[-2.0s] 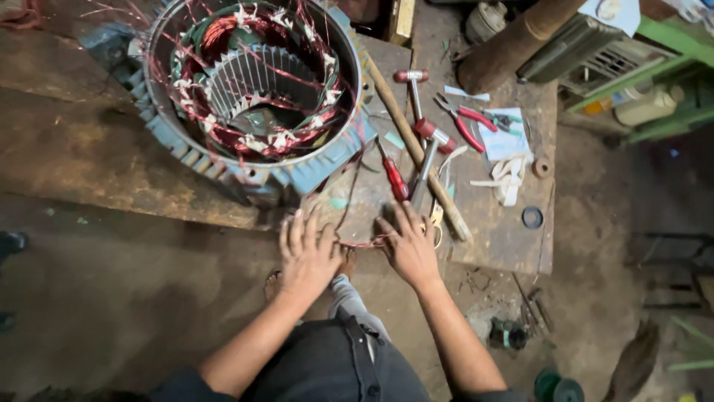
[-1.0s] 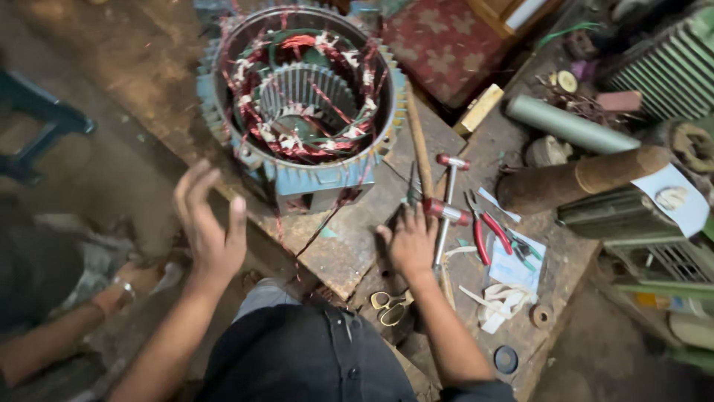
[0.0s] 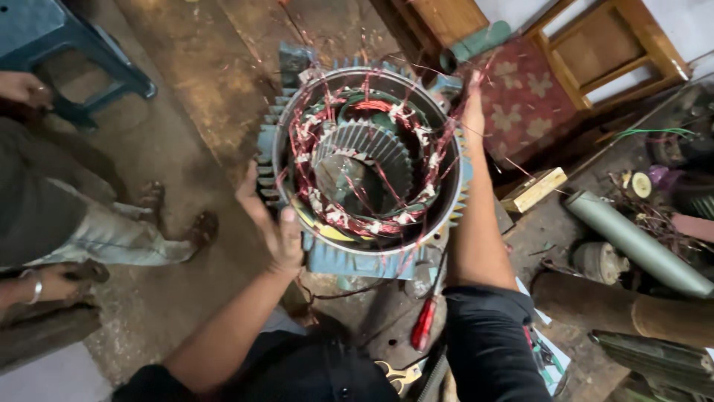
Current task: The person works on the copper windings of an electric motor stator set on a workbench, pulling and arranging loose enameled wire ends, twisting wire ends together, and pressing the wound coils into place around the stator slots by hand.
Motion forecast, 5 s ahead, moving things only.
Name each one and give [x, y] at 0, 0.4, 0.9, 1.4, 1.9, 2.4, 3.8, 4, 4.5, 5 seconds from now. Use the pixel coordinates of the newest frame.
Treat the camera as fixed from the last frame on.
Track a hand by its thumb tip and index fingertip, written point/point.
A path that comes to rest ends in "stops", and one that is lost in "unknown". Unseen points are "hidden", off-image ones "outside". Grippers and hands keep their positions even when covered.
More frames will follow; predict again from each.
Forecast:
blue motor stator with copper windings: [366, 165] [383, 177] [382, 191] [378, 213] [378, 213] [400, 197] [381, 187] stops
bunch of loose copper wire ends: hidden [495, 208] [469, 277] [469, 277] [511, 293] [498, 285] [486, 272] [501, 297] [535, 302] [514, 186]
left hand: [290, 211]/[252, 167] [295, 137]/[307, 89] [346, 92]/[335, 79] [429, 216]/[416, 207] [421, 146]/[433, 160] [446, 157]/[462, 144] [453, 241]/[488, 225] [515, 218]/[513, 213] [465, 203]/[487, 177] [475, 197]/[488, 184]
right hand: [485, 49]/[467, 34] [538, 199]/[508, 192] [467, 311]/[498, 287] [493, 284]/[536, 245] [465, 301]/[508, 282] [435, 286]/[476, 270] [482, 256]/[486, 245] [499, 284]/[509, 273] [520, 259]/[494, 247] [518, 171]/[513, 145]

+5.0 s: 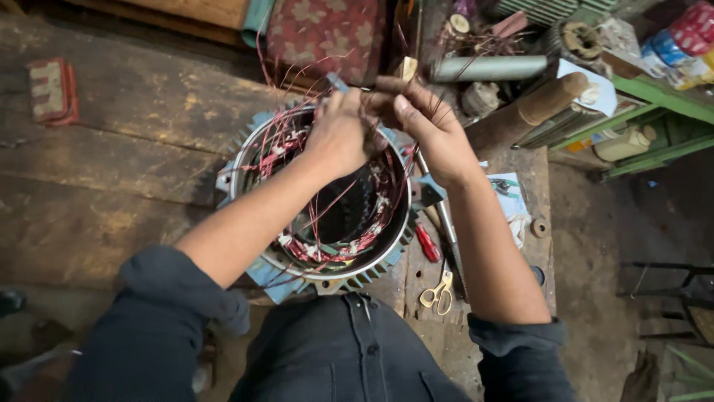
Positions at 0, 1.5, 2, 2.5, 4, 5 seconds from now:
blue motor stator with copper windings: [321, 199] [321, 199] [321, 199] [321, 199] [319, 191] [373, 271]
bunch of loose copper wire ends: [396, 106] [480, 207] [455, 139] [455, 139] [455, 139] hidden
left hand: [383, 140]/[383, 123] [373, 177]/[403, 139] unknown
right hand: [399, 107]/[378, 89] outside [613, 277]/[568, 238] [473, 237]/[467, 214] [431, 203]/[419, 201] outside

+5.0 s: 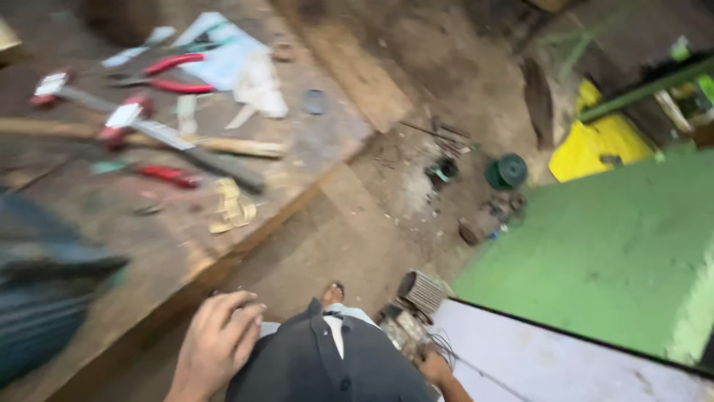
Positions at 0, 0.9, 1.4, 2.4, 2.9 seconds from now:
left hand: [257, 319]/[255, 307] [419, 156]/[418, 150] [444, 90]/[438, 87] outside [563, 40]/[562, 43]
right hand: [403, 349]/[406, 338] [479, 244]/[480, 242] [479, 188]/[478, 190] unknown

